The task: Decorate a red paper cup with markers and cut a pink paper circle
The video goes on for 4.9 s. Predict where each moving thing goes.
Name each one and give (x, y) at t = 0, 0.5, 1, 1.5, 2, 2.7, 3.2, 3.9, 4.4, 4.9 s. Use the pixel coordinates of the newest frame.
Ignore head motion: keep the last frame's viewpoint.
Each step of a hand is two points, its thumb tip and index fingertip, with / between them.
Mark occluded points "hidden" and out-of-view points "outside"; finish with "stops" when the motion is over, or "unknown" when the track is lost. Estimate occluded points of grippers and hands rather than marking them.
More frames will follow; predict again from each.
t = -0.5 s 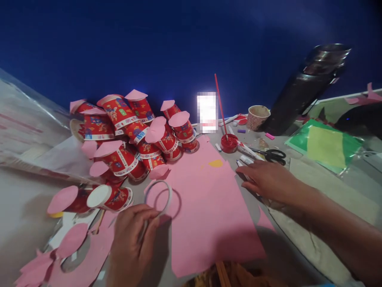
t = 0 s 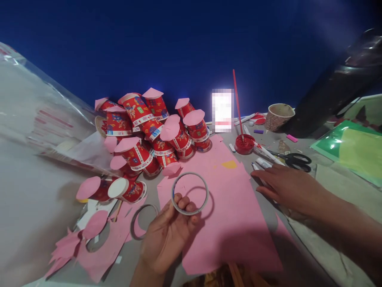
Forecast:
thin white tape ring: (190, 194) (182, 204) (148, 210) (159, 206) (208, 191) (223, 188) stops
white marker with blue end: (256, 167) (256, 167) (256, 167) (256, 167) (256, 167) (256, 167) (256, 167) (260, 174) (244, 184) (245, 184)
left hand: (177, 203)/(176, 202) (179, 219)/(183, 223) (137, 220)/(140, 223) (148, 216)/(150, 220) (204, 211)/(213, 213) (220, 200)/(225, 202) (228, 207)/(234, 208) (223, 205)/(229, 202) (224, 206)/(230, 199) (228, 210)/(229, 202)
right hand: (261, 185)/(254, 179) (261, 185)/(256, 180) (261, 186)/(257, 181) (261, 185)/(257, 180) (260, 185)/(256, 180) (260, 185)/(255, 181) (260, 185)/(254, 178) (259, 187)/(254, 176) (245, 193)/(234, 186) (247, 194)/(235, 186)

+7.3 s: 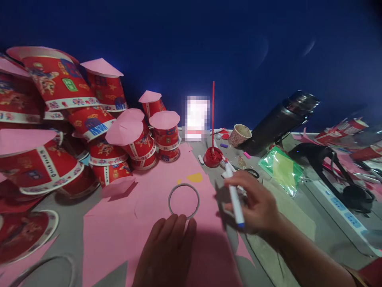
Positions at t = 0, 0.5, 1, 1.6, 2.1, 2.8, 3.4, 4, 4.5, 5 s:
white marker with blue end: (234, 195) (224, 217) stops
white marker with red tip: (230, 166) (230, 164) (224, 174) (207, 215) (197, 208) (198, 201) (187, 190) (186, 188) (182, 191) (188, 183)
left hand: (179, 239)/(193, 223) (176, 235)/(190, 222) (183, 235)/(192, 223) (183, 236)/(192, 222) (185, 238)/(190, 227) (185, 239)/(190, 233) (181, 240)/(188, 238) stops
right hand: (226, 201)/(224, 183) (230, 181)/(223, 178) (229, 182)/(219, 167) (200, 216)/(193, 211) (191, 208)/(189, 206) (193, 198)/(195, 200) (181, 193)/(194, 197) (179, 188)/(191, 194) (174, 187)/(184, 195) (180, 184)/(182, 188)

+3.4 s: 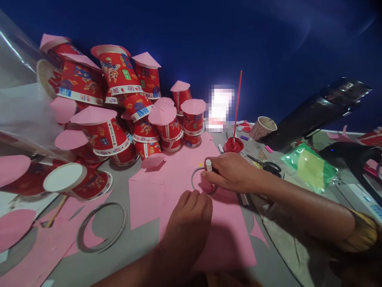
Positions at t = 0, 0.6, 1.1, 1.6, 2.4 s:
white marker with red tip: (209, 169) (208, 167) (204, 169) (211, 162) (253, 180)
left hand: (200, 211)/(206, 211) (200, 210)/(205, 210) (201, 210)/(205, 211) (202, 209)/(206, 209) (205, 199)/(204, 177)
right hand: (203, 172)/(214, 177) (201, 167)/(211, 174) (196, 167)/(205, 174) (203, 163)/(204, 168) (249, 181)/(240, 177)

